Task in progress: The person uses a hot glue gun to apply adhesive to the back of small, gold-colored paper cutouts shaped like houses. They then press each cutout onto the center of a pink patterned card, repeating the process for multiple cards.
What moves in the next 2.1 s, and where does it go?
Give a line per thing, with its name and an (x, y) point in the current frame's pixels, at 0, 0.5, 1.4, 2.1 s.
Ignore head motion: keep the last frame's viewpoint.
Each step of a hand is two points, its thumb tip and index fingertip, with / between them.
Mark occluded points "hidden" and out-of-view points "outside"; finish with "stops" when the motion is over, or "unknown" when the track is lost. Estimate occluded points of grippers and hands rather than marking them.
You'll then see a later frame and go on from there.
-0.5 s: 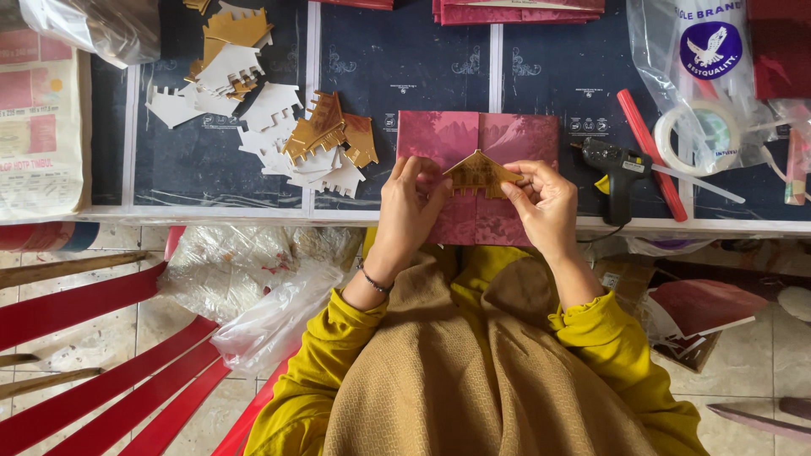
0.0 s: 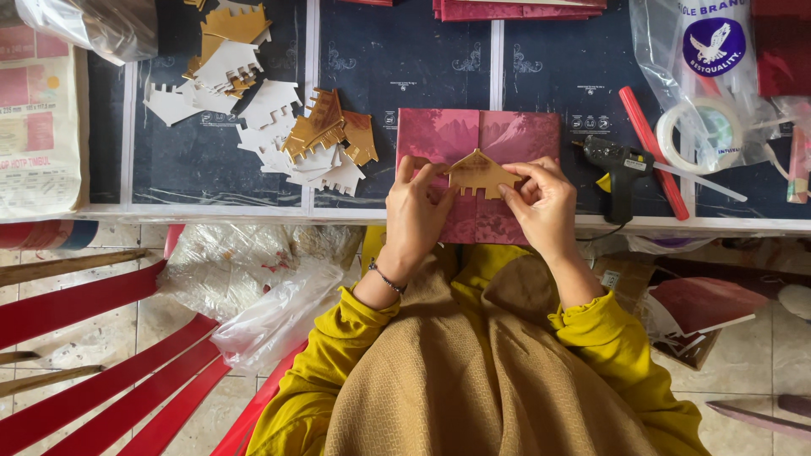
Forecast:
left hand: (453, 189)/(446, 171) (453, 188)/(448, 174) (498, 254)/(485, 171) (436, 184)/(444, 168)
right hand: (503, 186)/(507, 167) (499, 187)/(500, 171) (497, 191)/(489, 178) (549, 214)/(565, 198)

